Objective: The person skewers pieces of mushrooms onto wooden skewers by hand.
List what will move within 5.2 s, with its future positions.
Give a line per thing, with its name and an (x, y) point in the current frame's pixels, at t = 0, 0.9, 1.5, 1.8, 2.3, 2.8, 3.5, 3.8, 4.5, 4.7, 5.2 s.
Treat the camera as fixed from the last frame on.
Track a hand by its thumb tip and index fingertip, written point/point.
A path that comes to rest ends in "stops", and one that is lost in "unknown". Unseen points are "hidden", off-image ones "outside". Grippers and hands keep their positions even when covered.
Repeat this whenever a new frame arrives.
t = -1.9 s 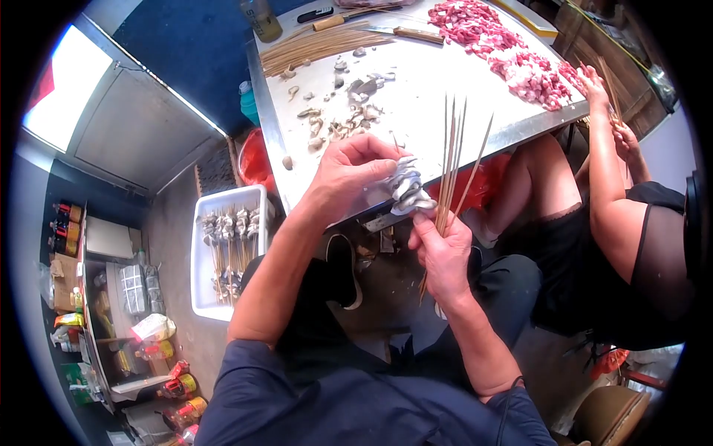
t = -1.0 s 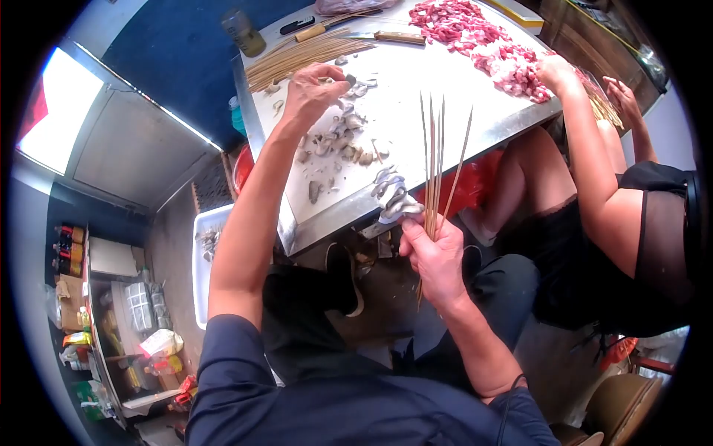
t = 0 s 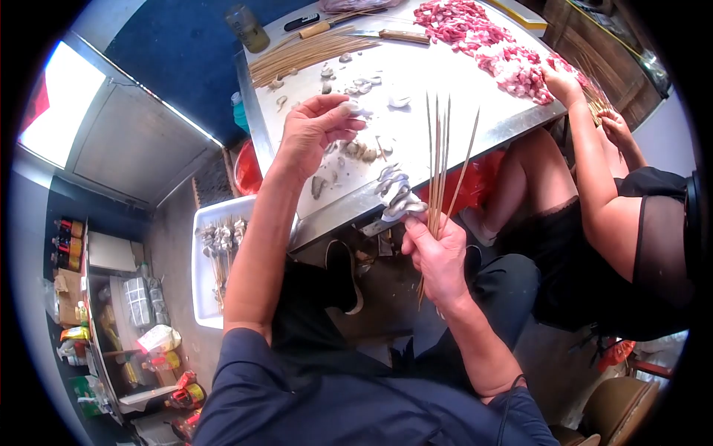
pale mushroom piece: (353, 109) (359, 95) (363, 87) (357, 130) (364, 146) (363, 142) (364, 151) (364, 150) (385, 183) (393, 176) (395, 177)
left hand: (343, 105)/(347, 98) (373, 97)/(364, 91) (361, 87)/(359, 85) (347, 118)/(353, 113) (359, 128)/(367, 126) (362, 136)/(371, 124) (365, 134)/(371, 120) (363, 131)/(368, 118) (392, 165)/(389, 142) (352, 128)/(355, 119) (359, 125)/(357, 116)

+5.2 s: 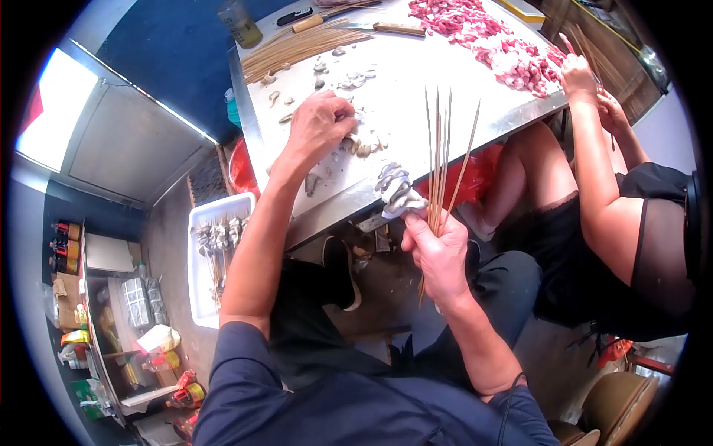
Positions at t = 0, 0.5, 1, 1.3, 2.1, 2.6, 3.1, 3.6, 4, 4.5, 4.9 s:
bundle of bare wooden skewers: (435, 196) (430, 200) (429, 199) (428, 201) (426, 200) (413, 221) (400, 301) (384, 310) (369, 317) (367, 314) (371, 309)
wooden skewer loaded with mushrooms: (396, 192) (389, 194) (387, 192) (387, 192) (387, 194) (352, 177) (278, 212) (256, 220) (266, 226) stops
pale mushroom piece: (390, 173) (381, 175) (376, 173) (375, 172) hidden hidden hidden hidden hidden hidden hidden
gray mushroom piece: (350, 125) (344, 140) (353, 144) (352, 151) (373, 179) (340, 159) (262, 193) (239, 202) (251, 209) stops
left hand: (353, 120)/(350, 110) (351, 122)/(353, 118) (362, 128)/(357, 128) (365, 133)/(359, 134) (377, 159)/(367, 157) (344, 203)/(337, 186) (269, 226)/(275, 207) (246, 226)/(255, 210) (261, 228)/(266, 208) (259, 230)/(264, 214) (262, 231)/(268, 216)
right hand: (411, 213)/(408, 218) (405, 217)/(401, 220) (405, 216)/(400, 219) (405, 217)/(401, 218) (404, 214)/(398, 217) (396, 233)/(391, 232) (389, 309)/(380, 313) (385, 332)/(381, 329) (366, 341)/(371, 333) (359, 339)/(363, 336) (362, 334)/(364, 331)

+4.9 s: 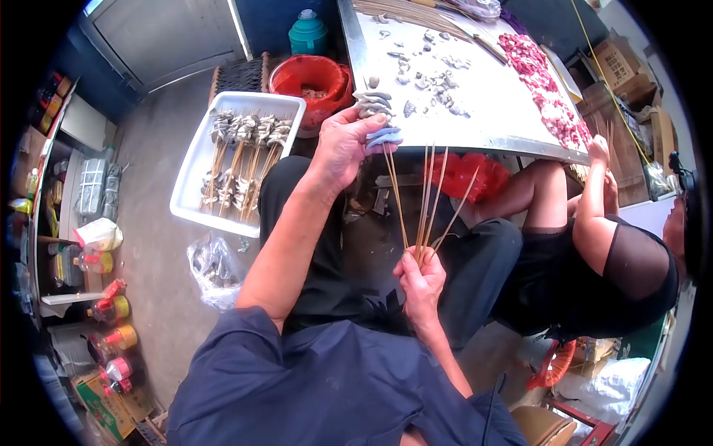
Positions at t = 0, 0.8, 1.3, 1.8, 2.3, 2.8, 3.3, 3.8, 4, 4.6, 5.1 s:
bundle of bare wooden skewers: (424, 232) (428, 231) (430, 230) (441, 228) (437, 231) (440, 235) (439, 238) (437, 244) (441, 237) (433, 218) (444, 200)
wooden skewer loaded with mushrooms: (378, 118) (390, 126) (401, 140) (406, 141) (402, 155) (415, 170) (419, 183) (420, 195) (418, 189) (421, 199) (425, 182)
gray mushroom piece: (373, 96) (388, 103) (401, 117) (405, 118) (403, 133) (419, 151) (426, 164) (428, 177) (424, 170) (427, 180) (429, 162)
left hand: (382, 116)/(385, 108) (393, 124)/(396, 116) (405, 143)/(410, 133) (393, 120)/(396, 112) (393, 130)/(398, 125) (409, 146)/(415, 145) (417, 161)/(421, 158) (417, 173)/(421, 172) (415, 168)/(419, 166) (419, 174)/(423, 171) (403, 149)/(422, 154)
right hand: (408, 254)/(407, 254) (411, 252)/(411, 251) (410, 248)/(411, 248) (421, 245)/(422, 245) (419, 251)/(418, 252) (420, 255)/(420, 256) (416, 260)/(416, 259) (415, 262)/(416, 260) (418, 255)/(418, 253) (418, 227)/(413, 225) (427, 208)/(421, 211)

